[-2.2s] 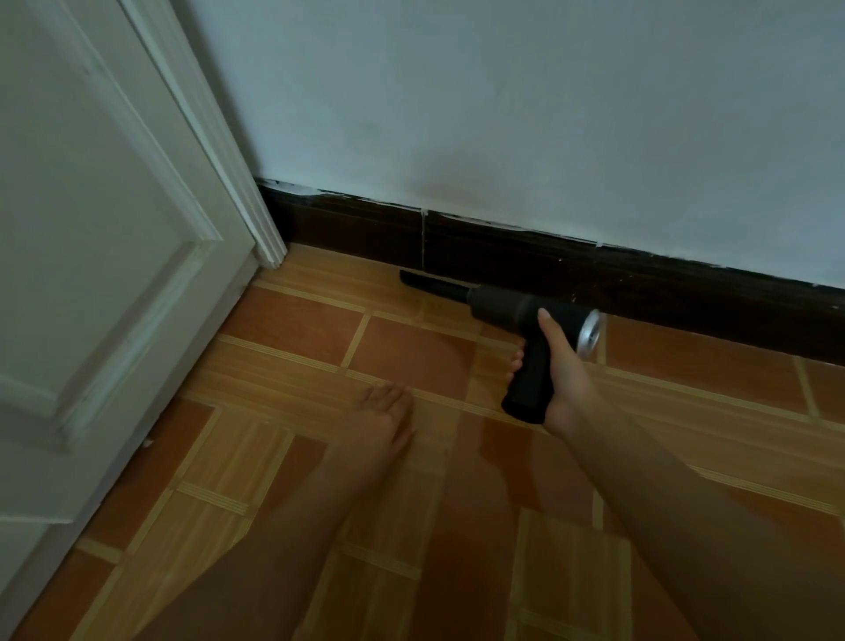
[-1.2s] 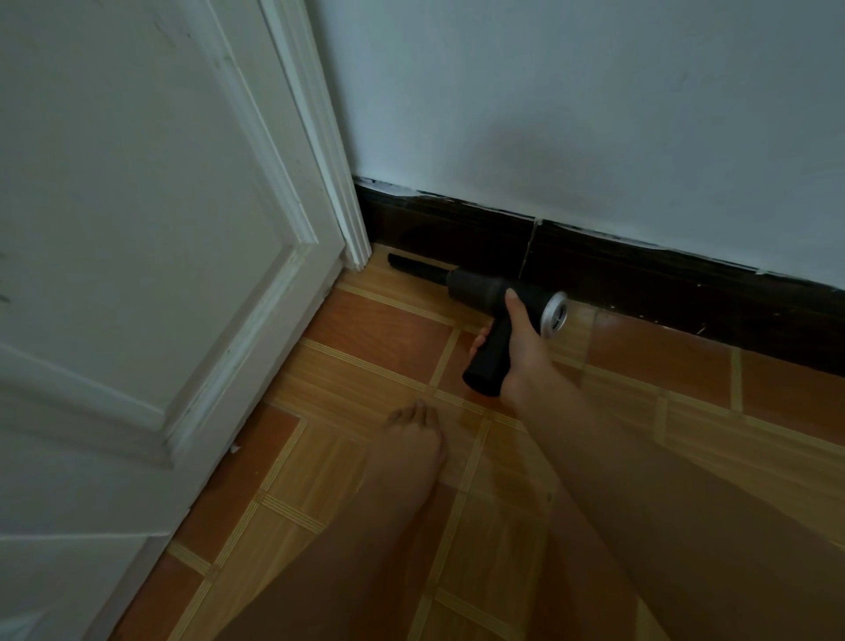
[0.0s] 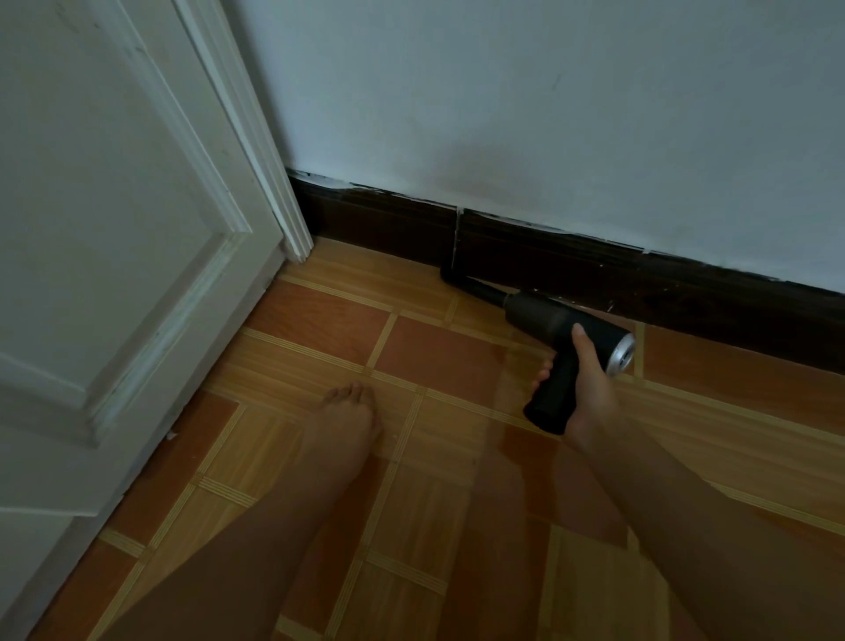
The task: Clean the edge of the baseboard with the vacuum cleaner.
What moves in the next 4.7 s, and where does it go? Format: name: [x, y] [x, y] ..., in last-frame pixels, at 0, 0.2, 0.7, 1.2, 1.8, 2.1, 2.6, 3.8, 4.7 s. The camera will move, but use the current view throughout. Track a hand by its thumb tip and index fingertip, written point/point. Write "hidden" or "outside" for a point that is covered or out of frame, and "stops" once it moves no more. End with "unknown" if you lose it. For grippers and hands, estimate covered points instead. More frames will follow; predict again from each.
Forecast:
black handheld vacuum cleaner: [560, 328] [554, 321] [442, 284] [418, 280] [436, 275] [465, 278] [500, 281] [651, 326] [769, 357]
left hand: [382, 395]/[374, 362] [380, 399]/[373, 365] [371, 400]/[370, 364] [358, 459]/[357, 420] [370, 400]/[373, 364] [370, 398]/[373, 364] [370, 406]/[373, 371] [493, 453]/[496, 421] [548, 490]/[547, 437]
right hand: [563, 326]/[542, 343] [560, 320]/[537, 341] [442, 281]/[435, 300] [417, 277]/[409, 298] [434, 274]/[430, 295] [463, 279]/[465, 296] [493, 298]/[499, 305] [643, 353]/[654, 344] [759, 387]/[763, 381]

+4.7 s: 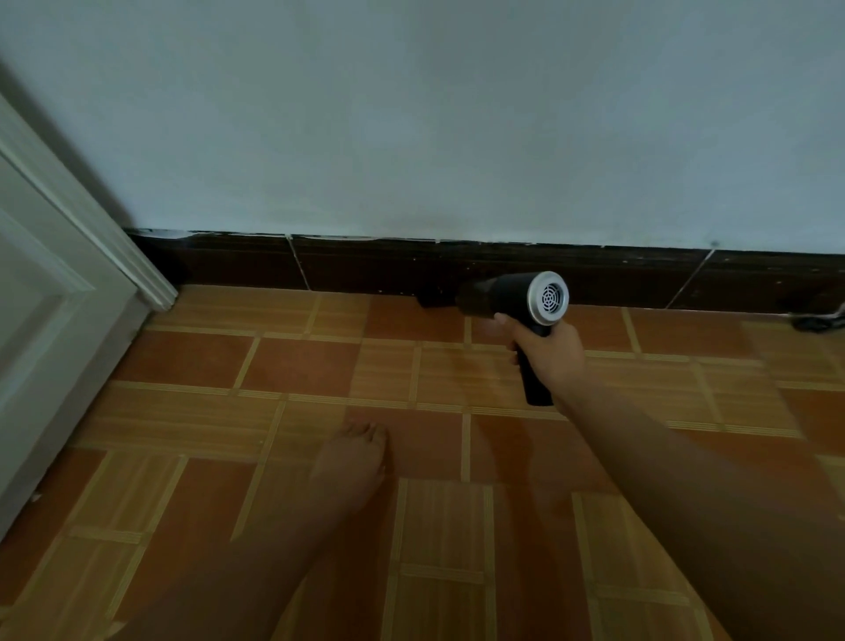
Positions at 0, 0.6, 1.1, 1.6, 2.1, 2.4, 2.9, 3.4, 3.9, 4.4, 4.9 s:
black handheld vacuum cleaner: [504, 299] [569, 301] [595, 302] [616, 307] [632, 307] [611, 306] [567, 301] [619, 308] [688, 318] [669, 322] [664, 321]
left hand: [389, 449]/[388, 407] [394, 453]/[385, 412] [486, 412]/[494, 372] [527, 443]/[528, 397] [532, 444]/[528, 398] [528, 446]/[524, 399] [528, 445]/[524, 399] [531, 444]/[526, 397] [533, 442]/[526, 397] [529, 439]/[524, 396] [550, 432]/[548, 394]
right hand: [499, 322]/[511, 318] [559, 323]/[581, 315] [582, 321]/[608, 314] [609, 328]/[617, 322] [625, 327]/[629, 331] [606, 326]/[610, 325] [562, 321]/[570, 320] [613, 328]/[618, 329] [681, 337]/[684, 338] [664, 339]/[663, 344] [662, 336]/[661, 346]

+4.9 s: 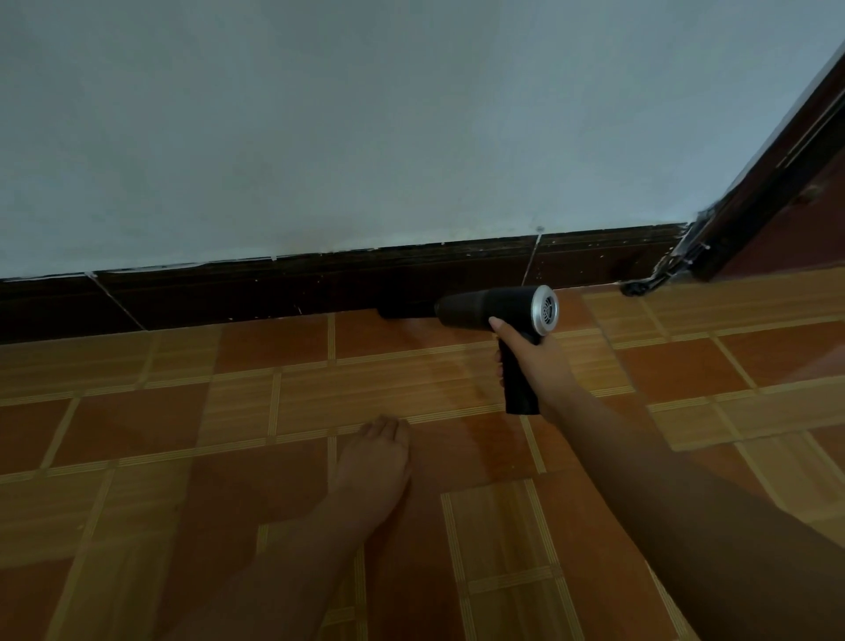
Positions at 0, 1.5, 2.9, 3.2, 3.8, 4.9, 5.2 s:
black handheld vacuum cleaner: [492, 311] [699, 335] [694, 331] [750, 326] hidden hidden hidden
left hand: [410, 439]/[408, 399] [519, 432]/[512, 397] [534, 431]/[530, 397] [551, 421]/[555, 384] outside unknown
right hand: [491, 325]/[495, 335] [692, 339]/[691, 346] [695, 338]/[680, 350] [770, 336]/[725, 359] unknown

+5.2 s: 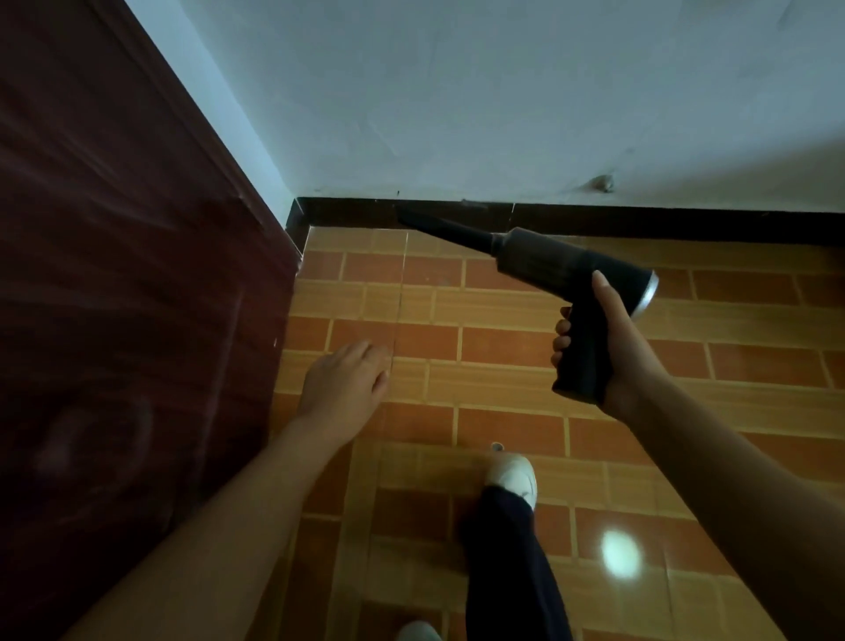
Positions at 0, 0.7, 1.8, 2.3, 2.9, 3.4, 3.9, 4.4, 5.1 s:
black handheld vacuum cleaner: [570, 274] [458, 208] [398, 239] [382, 237] [367, 237] [369, 243] [370, 236] [368, 239] [384, 238]
left hand: [387, 364]/[390, 338] [385, 278]/[380, 263] [366, 323]/[372, 305] [366, 324]/[371, 305] [366, 324]/[371, 305] [366, 314]/[370, 305] [364, 314]/[370, 306] [364, 314]/[369, 306] [366, 315]/[368, 312]
right hand: [589, 279]/[557, 309] [464, 210]/[455, 233] [401, 239]/[398, 252] [383, 236]/[383, 249] [367, 234]/[367, 247] [369, 240]/[370, 254] [370, 233]/[371, 246] [368, 236]/[369, 251] [382, 235]/[383, 248]

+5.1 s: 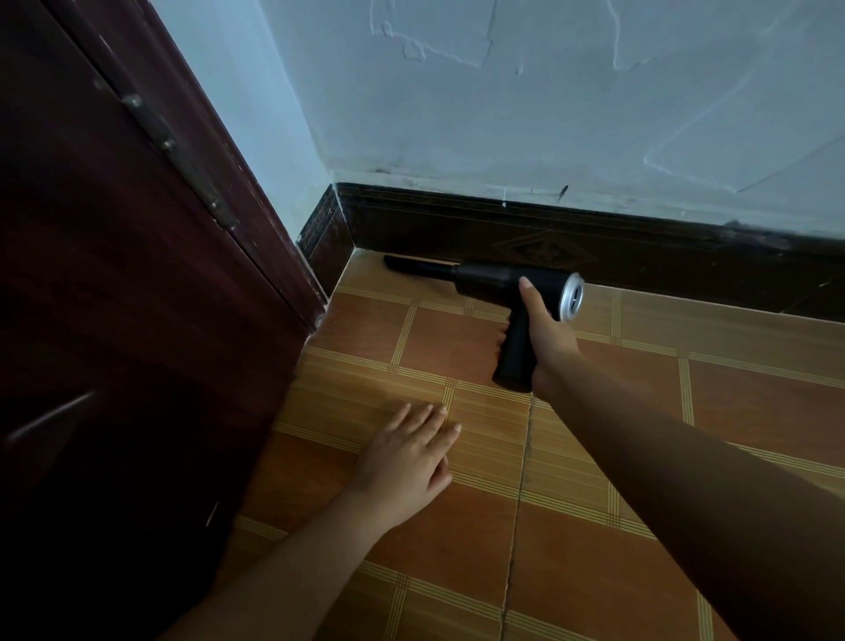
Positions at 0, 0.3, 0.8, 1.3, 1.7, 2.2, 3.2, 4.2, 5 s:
black handheld vacuum cleaner: [512, 289] [530, 290] [545, 291] [496, 276] [527, 281] [623, 300] [808, 344] [647, 322] [723, 335]
left hand: [444, 466]/[445, 448] [445, 467]/[446, 455] [455, 448]/[468, 406] [453, 444]/[468, 403] [439, 489]/[447, 447] [528, 452]/[548, 413] [570, 478]/[566, 421] [566, 471]/[566, 417] [565, 467]/[569, 416]
right hand: [514, 282]/[503, 310] [532, 282]/[522, 311] [547, 285]/[536, 314] [497, 268]/[494, 295] [529, 273]/[524, 301] [625, 295]/[611, 324] [820, 343]/[788, 372] [656, 321]/[628, 349] [737, 327]/[695, 358]

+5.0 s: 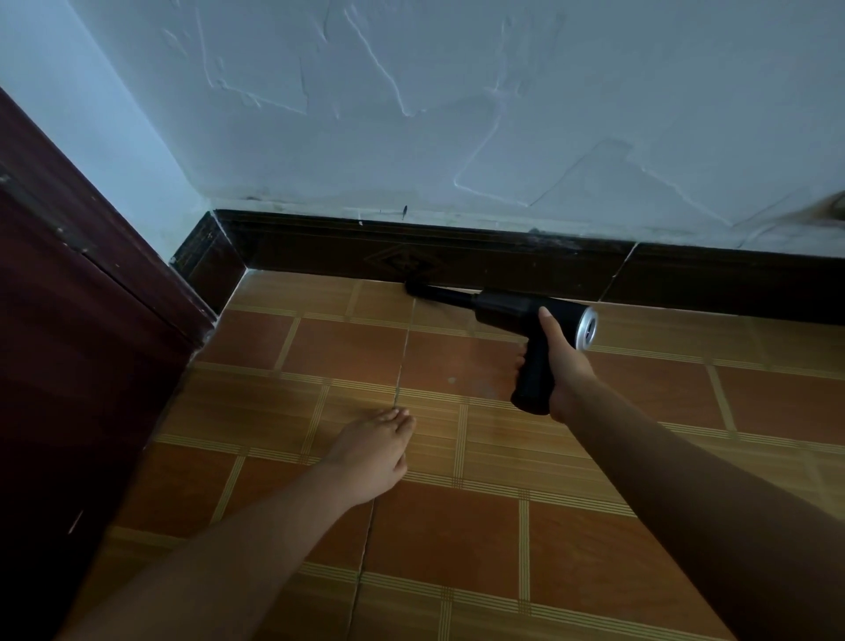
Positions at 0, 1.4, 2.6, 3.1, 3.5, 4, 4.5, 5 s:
black handheld vacuum cleaner: [529, 319] [693, 341] [699, 346] [769, 365] [764, 366] [687, 344] [615, 325] [650, 333]
left hand: [414, 442]/[422, 398] [570, 441]/[600, 402] [571, 463]/[586, 417] [573, 463]/[590, 420] [573, 462]/[593, 420] [570, 465]/[589, 421] stops
right hand: [532, 311]/[518, 340] [705, 338]/[677, 362] [713, 345]/[684, 369] [787, 363]/[746, 387] [779, 364]/[740, 387] [699, 341]/[671, 365] [624, 321]/[605, 347] [661, 330]/[635, 356]

